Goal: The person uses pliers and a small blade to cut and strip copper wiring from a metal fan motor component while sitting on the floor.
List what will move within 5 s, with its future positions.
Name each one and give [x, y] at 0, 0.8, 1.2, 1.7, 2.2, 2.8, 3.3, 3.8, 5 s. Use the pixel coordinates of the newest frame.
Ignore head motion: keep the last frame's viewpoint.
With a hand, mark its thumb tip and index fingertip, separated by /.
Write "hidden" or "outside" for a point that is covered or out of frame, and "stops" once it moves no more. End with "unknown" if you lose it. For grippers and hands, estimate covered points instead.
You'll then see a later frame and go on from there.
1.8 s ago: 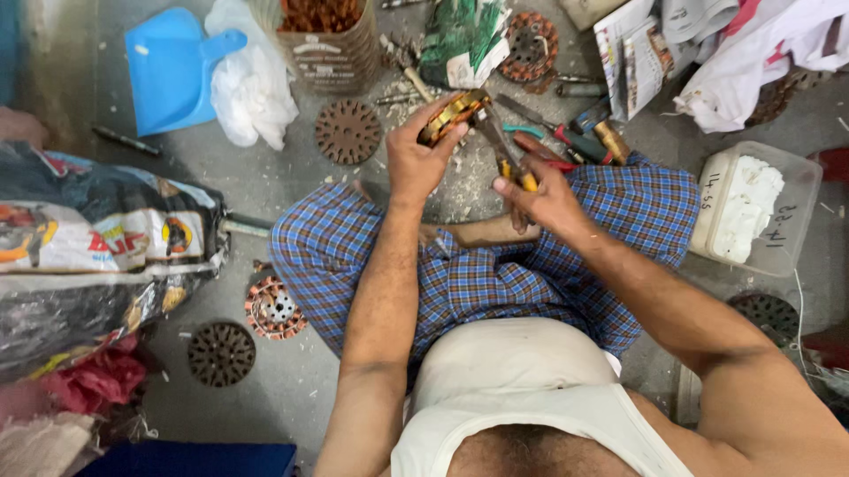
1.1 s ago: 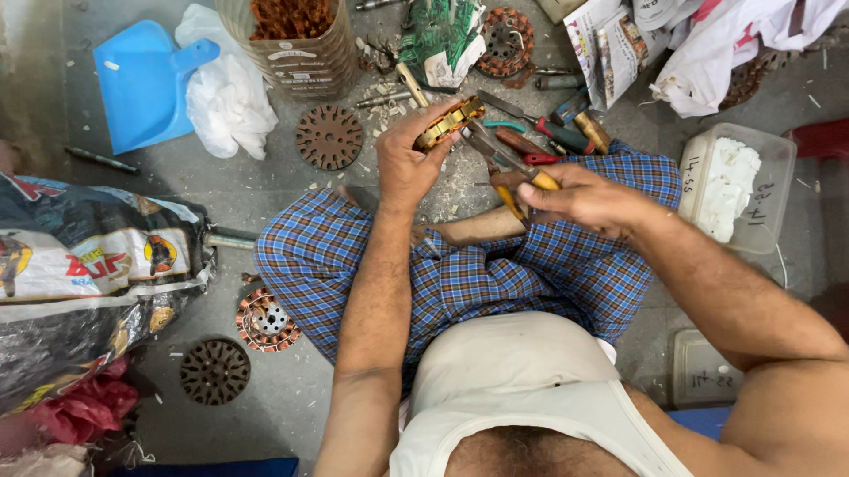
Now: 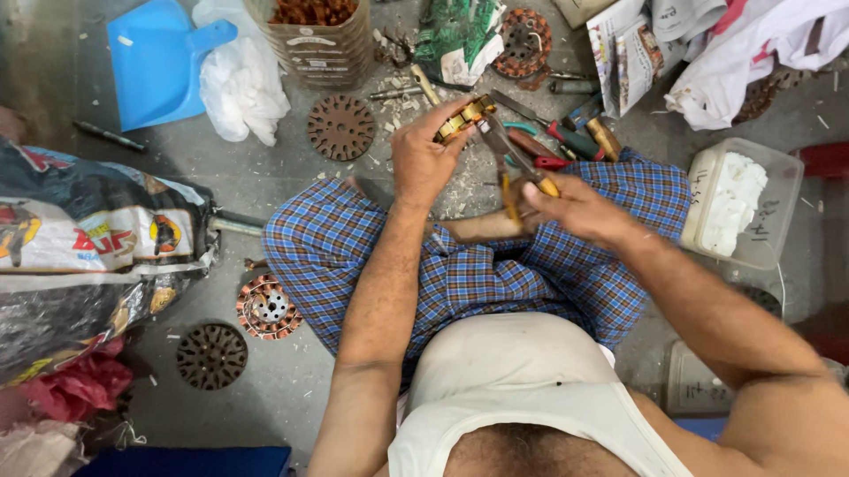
copper-wound fan stator with shaft: [463, 119] [472, 127] [470, 132] [471, 125] [474, 128] [489, 142] [468, 127] [480, 130] [477, 125]
yellow-handled pliers: [512, 162] [514, 173] [525, 178] [525, 177] [527, 172] [536, 189] [525, 174] [532, 175] [529, 186]
left hand: [477, 130]/[468, 97] [478, 140]/[479, 103] [485, 144]/[479, 107] [485, 134]/[474, 102] [490, 139]/[486, 106] [496, 155]/[503, 116] [482, 139]/[473, 102] [492, 140]/[492, 104] [489, 137]/[479, 101]
right hand: [523, 190]/[508, 197] [522, 204]/[525, 175] [523, 212]/[521, 228] [539, 199]/[510, 206] [540, 203]/[520, 195] [533, 223]/[528, 238] [533, 195]/[518, 210] [550, 202]/[521, 195] [544, 209]/[514, 210]

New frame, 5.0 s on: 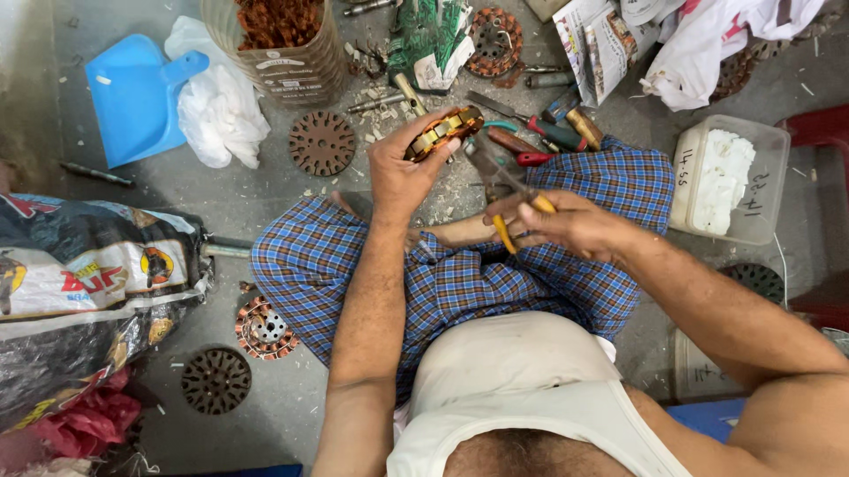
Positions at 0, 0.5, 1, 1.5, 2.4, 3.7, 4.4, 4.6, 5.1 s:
copper-wound fan stator with shaft: [444, 133] [448, 138] [458, 144] [445, 134] [453, 141] stops
left hand: [459, 143]/[443, 109] [466, 148]/[457, 112] [474, 163]/[466, 118] [461, 146]/[446, 111] [469, 152]/[463, 116] [468, 155]/[465, 117] [472, 148]/[464, 115] [465, 144]/[453, 110] [463, 150]/[460, 113]
right hand: [521, 210]/[494, 212] [526, 209]/[505, 199] [518, 209]/[524, 235] [524, 199]/[504, 208] [520, 206]/[513, 191] [532, 207]/[508, 202] [487, 213]/[504, 224] [503, 197]/[513, 191] [509, 214]/[489, 202]

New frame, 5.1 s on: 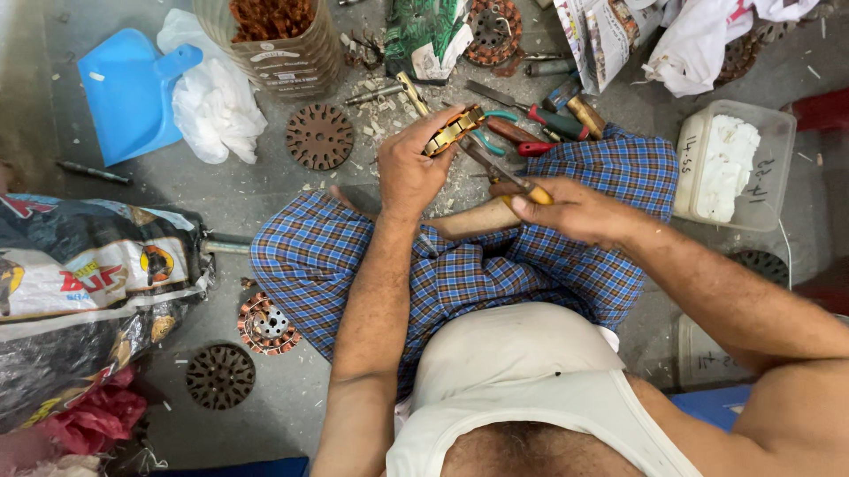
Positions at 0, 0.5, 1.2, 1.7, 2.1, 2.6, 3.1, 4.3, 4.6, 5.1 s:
copper-wound fan stator with shaft: [454, 131] [457, 133] [448, 131] [453, 136] [459, 136] [462, 126] [446, 129] [444, 129] [402, 117] [381, 102]
yellow-handled pliers: hidden [483, 166] [506, 174] hidden [546, 160] [510, 170] hidden [488, 175] [469, 157] [413, 170]
left hand: [463, 143]/[459, 105] [463, 144]/[463, 105] [463, 143]/[452, 109] [468, 148]/[461, 108] [473, 146]/[468, 111] [475, 139]/[462, 104] [459, 141]/[450, 106] [445, 136]/[445, 107] [415, 131]/[397, 97] [361, 119]/[348, 87]
right hand: [510, 207]/[489, 196] [511, 203]/[518, 183] [513, 194]/[518, 204] [523, 206]/[505, 199] [520, 204]/[522, 203] [485, 204]/[506, 214] [505, 213]/[486, 198] [468, 198]/[480, 194] [474, 178]/[486, 190] [458, 179]/[467, 172]

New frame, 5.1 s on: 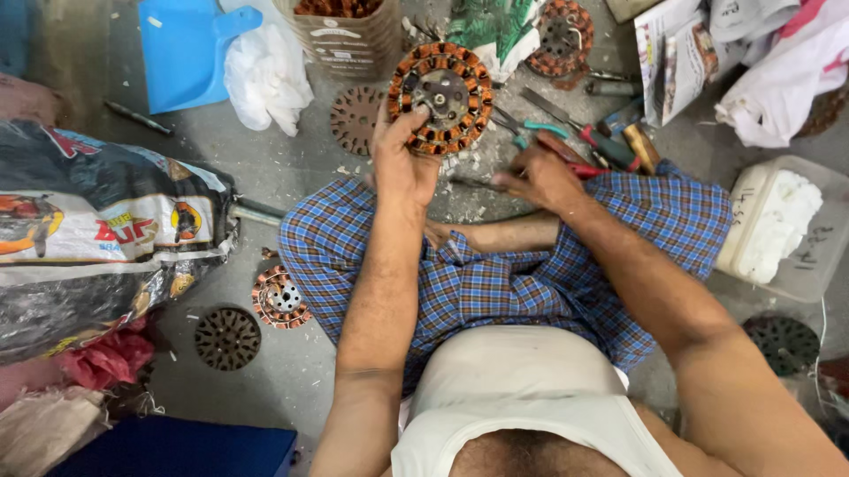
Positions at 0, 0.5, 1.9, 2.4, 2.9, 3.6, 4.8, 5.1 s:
copper-wound fan stator with shaft: [440, 98] [438, 78] [461, 95] [456, 102] [467, 104] [473, 114] [475, 98] [465, 95]
yellow-handled pliers: [491, 183] [508, 186] stops
teal-handled needle-nose pliers: [523, 129] [523, 121] [521, 179] [486, 211] [553, 191] [518, 229] [496, 218] [553, 196]
left hand: [419, 112]/[409, 77] [413, 99]/[410, 60] [463, 119]/[435, 73] [452, 122]/[430, 77] [473, 129]/[433, 76] [472, 141]/[457, 84] [468, 124]/[451, 82] [467, 119]/[427, 77]
right hand: [497, 184]/[507, 179] [523, 137]/[527, 131] [518, 191]/[526, 210] [515, 229]/[487, 232] [549, 211]/[553, 209] [551, 247]/[524, 264] [499, 234]/[479, 242] [545, 217]/[540, 209]

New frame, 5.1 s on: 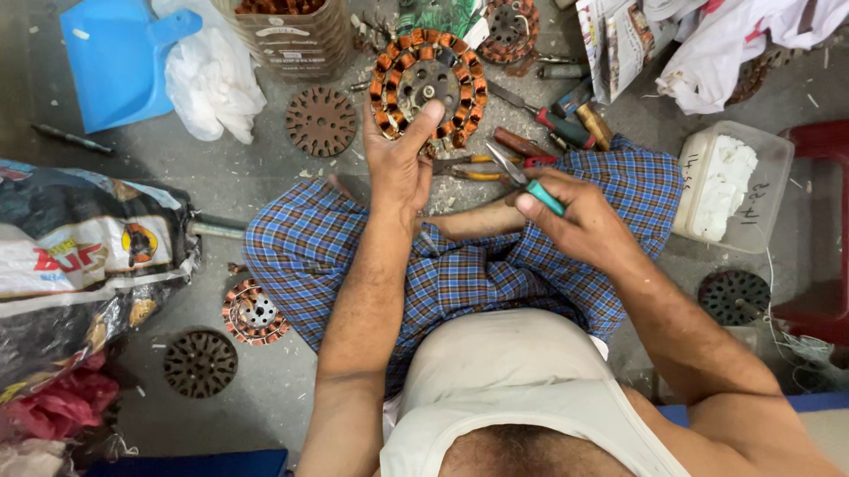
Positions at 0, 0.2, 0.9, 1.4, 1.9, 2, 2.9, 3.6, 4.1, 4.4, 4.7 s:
copper-wound fan stator with shaft: [428, 90] [432, 95] [468, 117] [437, 103] [445, 106] [444, 103] [441, 99] [452, 109] [445, 101] [447, 100] [447, 92]
teal-handled needle-nose pliers: [524, 182] [522, 175] [511, 220] [494, 209] [492, 203] [490, 200] [519, 176] [504, 200] [493, 206] [488, 201] [489, 196]
left hand: [433, 113]/[389, 75] [438, 119]/[395, 75] [463, 150]/[449, 86] [443, 133]/[408, 77] [449, 133]/[412, 81] [449, 128]/[409, 76] [447, 128]/[405, 85] [451, 141]/[417, 80] [445, 133]/[412, 80] [445, 134]/[416, 82] [441, 131]/[394, 89]
right hand: [519, 205]/[513, 197] [518, 195]/[522, 194] [529, 230]/[526, 252] [524, 214]/[493, 249] [490, 224]/[502, 243] [488, 222]/[501, 240] [512, 194]/[524, 207] [519, 191]/[505, 238] [514, 211]/[490, 245] [507, 200]/[490, 237] [482, 208]/[494, 233]

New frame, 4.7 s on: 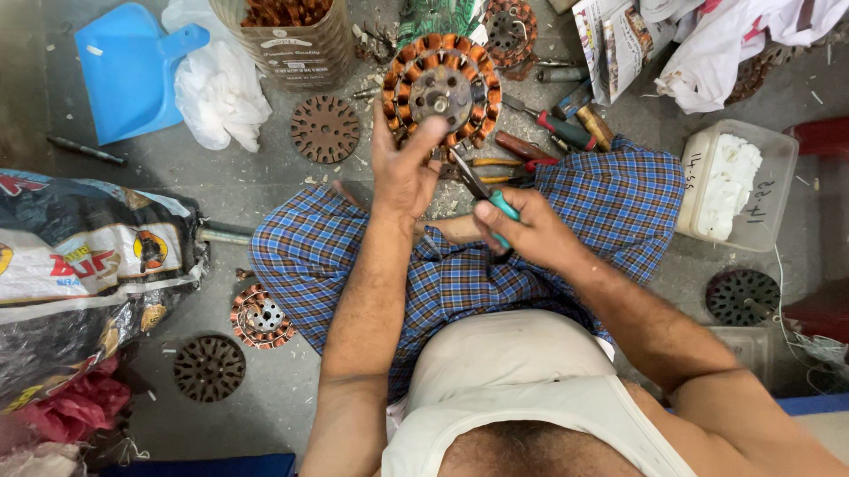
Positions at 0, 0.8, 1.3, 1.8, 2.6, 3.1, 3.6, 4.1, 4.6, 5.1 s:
copper-wound fan stator with shaft: [440, 95] [432, 102] [447, 110] [453, 121] [449, 111] [446, 114] [425, 96] [437, 107] [449, 115] [436, 104]
teal-handled needle-nose pliers: [484, 196] [525, 172] [506, 190] [503, 198] [492, 211] [489, 202] [500, 196] [509, 180] [492, 196] [485, 215]
left hand: [435, 134]/[389, 94] [423, 119]/[379, 99] [433, 127]/[404, 92] [438, 133]/[409, 97] [430, 121]/[418, 86] [428, 115]/[400, 88] [413, 113]/[382, 88] [424, 121]/[386, 102] [431, 125]/[394, 98] [416, 117]/[395, 89]
right hand: [477, 208]/[490, 233] [521, 195]/[533, 196] [514, 197]/[516, 226] [505, 201]/[504, 236] [515, 219]/[487, 237] [486, 221]/[503, 236] [498, 220]/[492, 220] [497, 198]/[508, 192] [501, 200]/[503, 234] [508, 241]/[481, 257]

